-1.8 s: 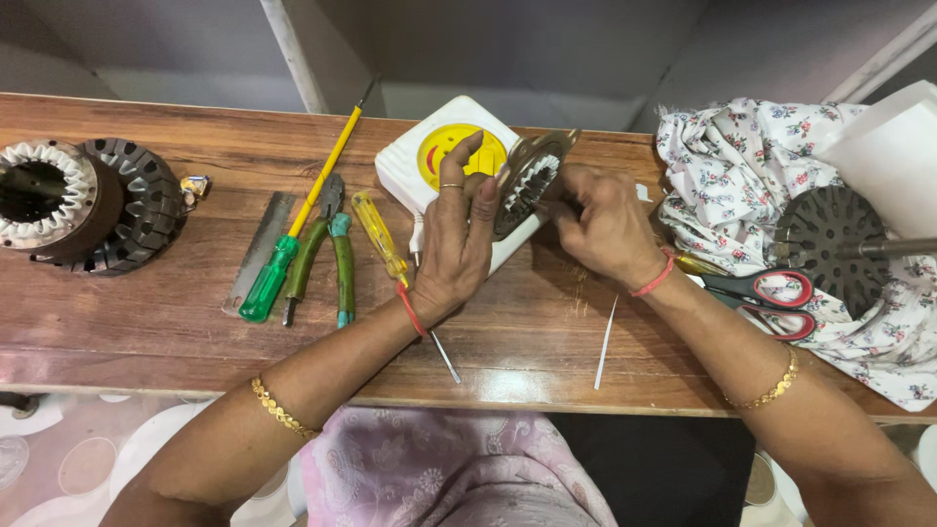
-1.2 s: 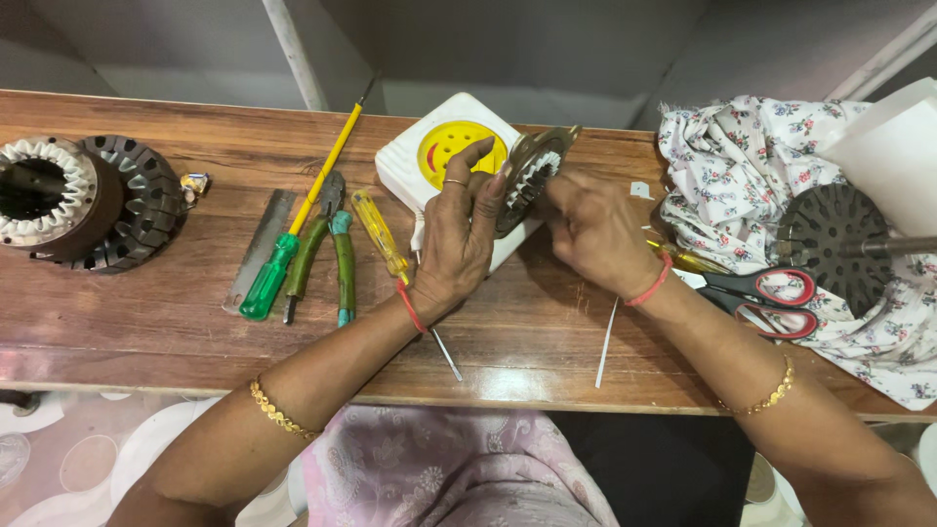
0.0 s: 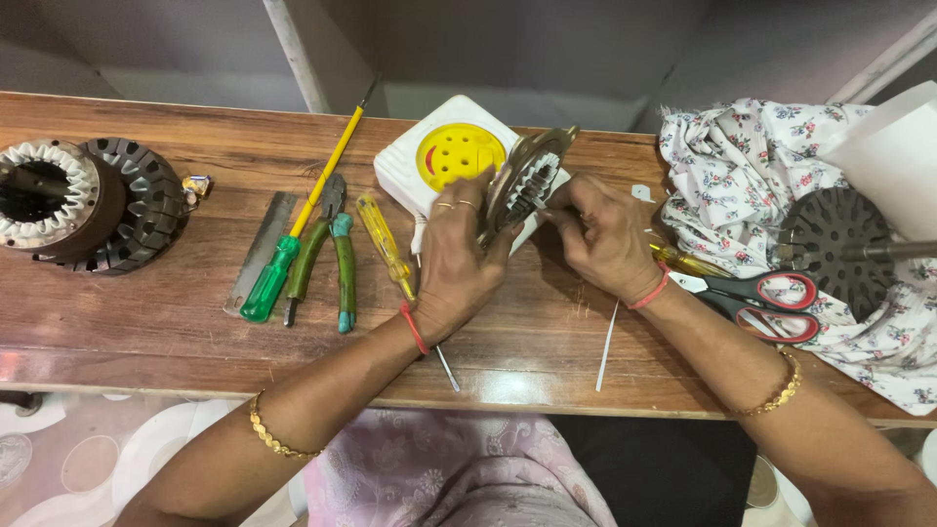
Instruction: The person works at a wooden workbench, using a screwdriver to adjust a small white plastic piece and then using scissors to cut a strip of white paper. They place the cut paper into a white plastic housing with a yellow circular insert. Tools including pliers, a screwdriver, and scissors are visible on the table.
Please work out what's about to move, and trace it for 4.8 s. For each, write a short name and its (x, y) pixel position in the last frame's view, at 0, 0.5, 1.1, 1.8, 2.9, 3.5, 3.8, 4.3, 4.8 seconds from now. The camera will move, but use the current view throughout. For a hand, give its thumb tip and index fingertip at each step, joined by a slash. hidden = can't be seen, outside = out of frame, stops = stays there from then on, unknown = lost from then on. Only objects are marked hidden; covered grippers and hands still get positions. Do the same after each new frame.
right hand: (555, 210)/(564, 210) (556, 211)/(557, 204) (563, 219)/(559, 204) (552, 213)/(552, 206) (540, 208)/(568, 190) (543, 212)/(565, 163) (547, 212)/(570, 168) (542, 223)/(566, 175) (542, 200)/(566, 178)

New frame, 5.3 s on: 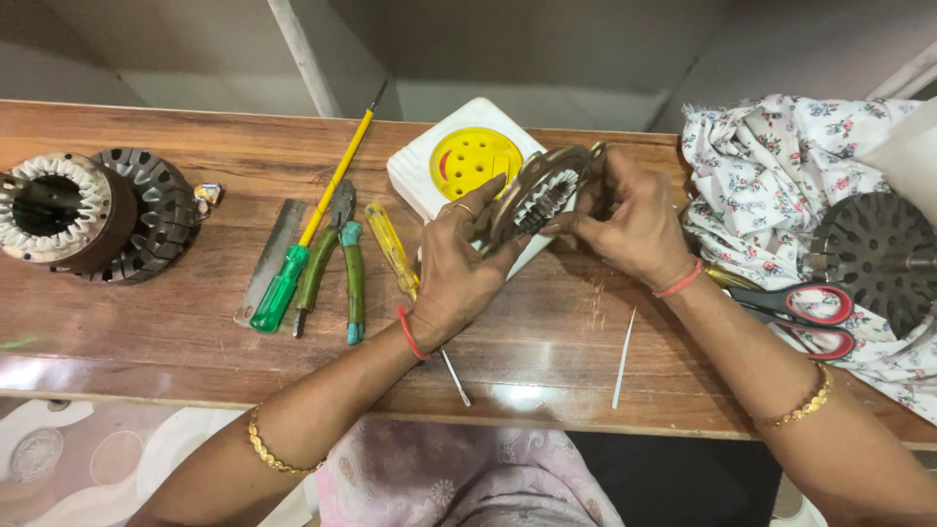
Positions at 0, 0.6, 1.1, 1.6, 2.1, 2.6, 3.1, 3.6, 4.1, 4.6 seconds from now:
small metal stator with white slot liners: (543, 196) (543, 197) (551, 178) (535, 171) (538, 191) (533, 196) (534, 197) (536, 194) stops
translucent yellow tester screwdriver: (720, 275) (720, 275) (720, 275) (720, 275) (720, 275) (720, 275) (651, 260) (664, 251) (639, 240) (627, 233)
scissors with black and red handles: (776, 310) (776, 310) (776, 310) (776, 310) (776, 310) (776, 310) (776, 310) (690, 310) (721, 326) (721, 326)
left hand: (522, 241)/(496, 180) (523, 242)/(499, 179) (568, 209)/(501, 112) (532, 92)/(527, 76) (507, 164)/(522, 107) (507, 172)/(513, 133) (507, 180)/(519, 147) (549, 166)/(531, 110) (506, 213)/(530, 133) (518, 205)/(545, 136)
right hand: (557, 216)/(583, 192) (551, 210)/(575, 184) (566, 237)/(578, 185) (552, 241)/(566, 183) (554, 244)/(566, 185) (720, 126)/(745, 86) (692, 270)/(690, 257) (722, 277)/(734, 264) (716, 308)/(677, 258) (691, 314)/(659, 260)

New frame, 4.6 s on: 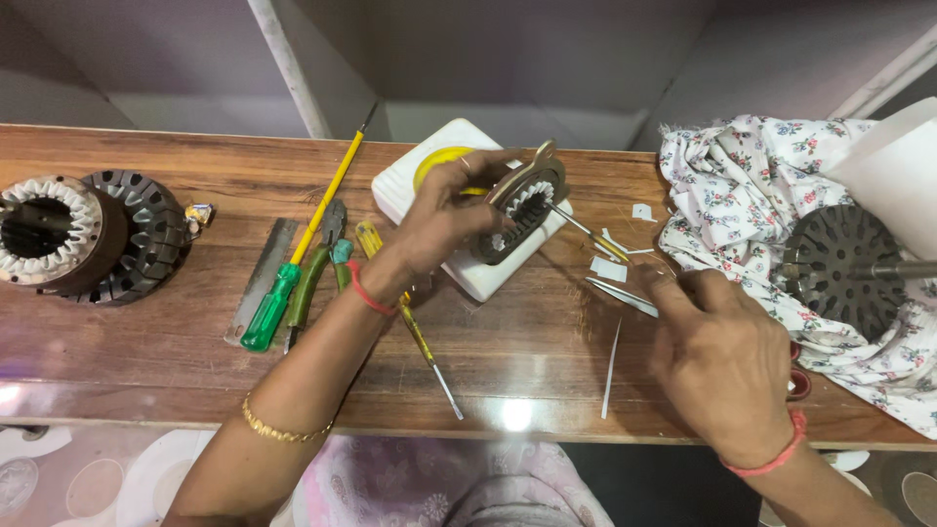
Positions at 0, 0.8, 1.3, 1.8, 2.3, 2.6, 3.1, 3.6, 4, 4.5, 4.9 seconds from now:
translucent yellow tester screwdriver: (609, 244) (594, 228) (604, 232) (586, 221) (689, 225) (651, 198) stops
left hand: (506, 220)/(529, 154) (558, 162)/(534, 179) (558, 165)/(534, 184) (545, 153)/(525, 190) (479, 116)/(505, 144) (599, 350)/(590, 331) (590, 327)/(597, 304) (605, 322)/(606, 275) (595, 326)/(592, 303) (594, 317)/(583, 295) (592, 316)/(581, 298)
right hand: (673, 321)/(642, 271) (613, 281)/(582, 215) (626, 293)/(582, 211) (633, 265)/(596, 212) (701, 256)/(713, 243) (650, 257)/(642, 239) (610, 259)/(617, 248) (614, 262)/(620, 250) (616, 241)/(614, 241) (625, 284)/(622, 265) (621, 287)/(632, 277)

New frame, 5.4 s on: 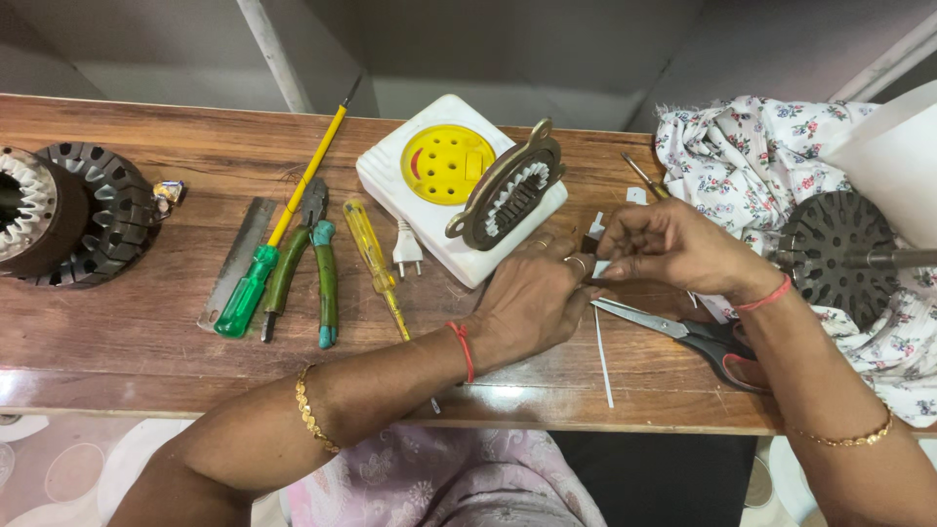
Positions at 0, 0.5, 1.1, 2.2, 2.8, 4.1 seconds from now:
roll of white insulation paper: (889, 155) (889, 155) (889, 155) (886, 93) (802, 149) (726, 213)
small white paper piece: (600, 268) (589, 256) (603, 260) (607, 265) (675, 213) (616, 259)
left hand: (592, 297)/(583, 272) (577, 252)/(580, 252) (583, 266)/(572, 267) (594, 272)/(577, 270) (667, 210)/(658, 222) (607, 255)/(603, 250)
right hand: (608, 277)/(598, 262) (597, 260)/(594, 252) (678, 169)/(679, 165) (860, 184)/(877, 157) (782, 209)/(789, 187) (787, 258)/(881, 233)

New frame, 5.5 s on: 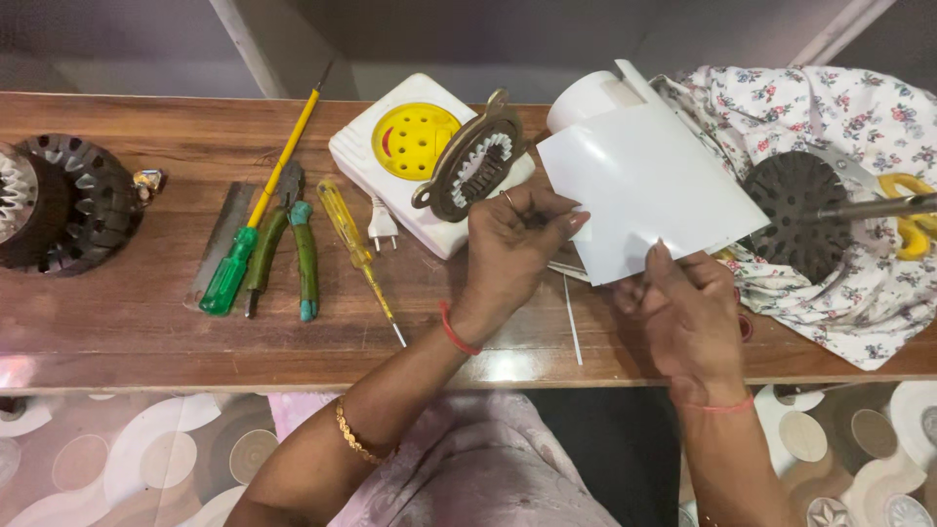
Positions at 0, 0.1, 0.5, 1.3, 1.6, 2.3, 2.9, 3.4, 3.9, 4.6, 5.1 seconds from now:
scissors with black and red handles: (741, 325) (741, 325) (741, 325) (741, 325) (741, 325) (741, 325) (741, 325) (741, 325) (741, 325) (654, 298) (657, 313)
roll of white insulation paper: (644, 176) (641, 176) (647, 158) (647, 164) (647, 162) (641, 164) (636, 161) stops
small white paper piece: (581, 217) (586, 225) (596, 247) (606, 267) (610, 254) (600, 269) (596, 264) (591, 262) (590, 260) (582, 243) (579, 243)
left hand: (580, 218)/(577, 213) (586, 220)/(581, 214) (593, 240)/(581, 226) (600, 251)/(600, 246) (590, 245)/(602, 241) (598, 254)/(594, 251) (595, 246)/(587, 244) (593, 244)/(581, 242) (592, 249)/(582, 243) (582, 229)/(572, 224) (580, 231)/(571, 226)
right hand: (659, 251)/(649, 237) (635, 253)/(635, 239) (644, 239)/(636, 229) (628, 264)/(637, 237) (631, 258)/(645, 234) (618, 264)/(634, 242) (612, 260)/(632, 235) (607, 258)/(624, 229) (608, 260)/(621, 234) (693, 321)/(678, 286) (697, 347)/(675, 281)

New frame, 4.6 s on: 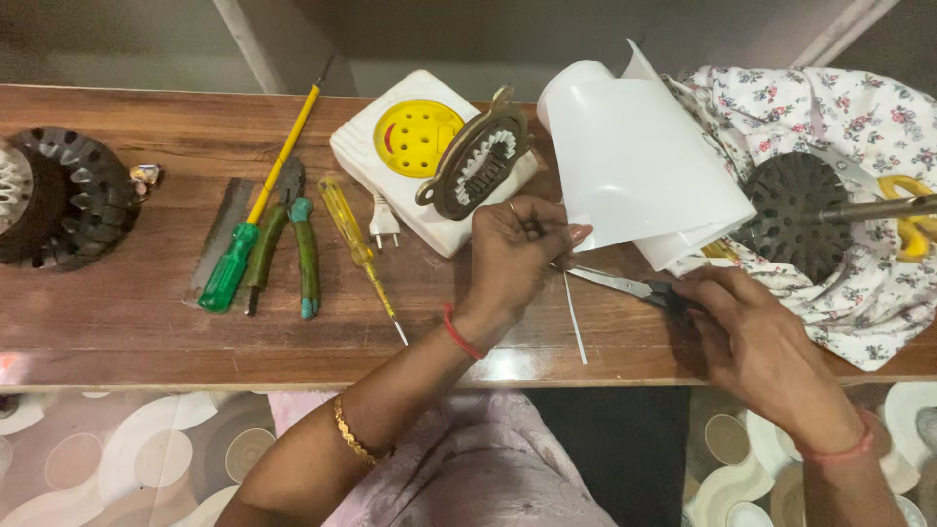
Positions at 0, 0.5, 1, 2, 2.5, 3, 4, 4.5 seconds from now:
scissors with black and red handles: (662, 294) (667, 309) (681, 344) (678, 364) (640, 324) (639, 318) stops
small white paper piece: (584, 240) (582, 240) (583, 238) (583, 231) (603, 254) stops
left hand: (585, 226)/(574, 222) (582, 228)/(573, 223) (582, 228)/(572, 222) (581, 221)/(571, 218) (597, 246)/(589, 235) stops
right hand: (696, 319)/(680, 283) (699, 345)/(678, 279) (702, 393)/(708, 338) (705, 417)/(715, 367) (673, 378)/(645, 356) (676, 373)/(661, 405) (676, 374)/(643, 365) (678, 374)/(639, 353)

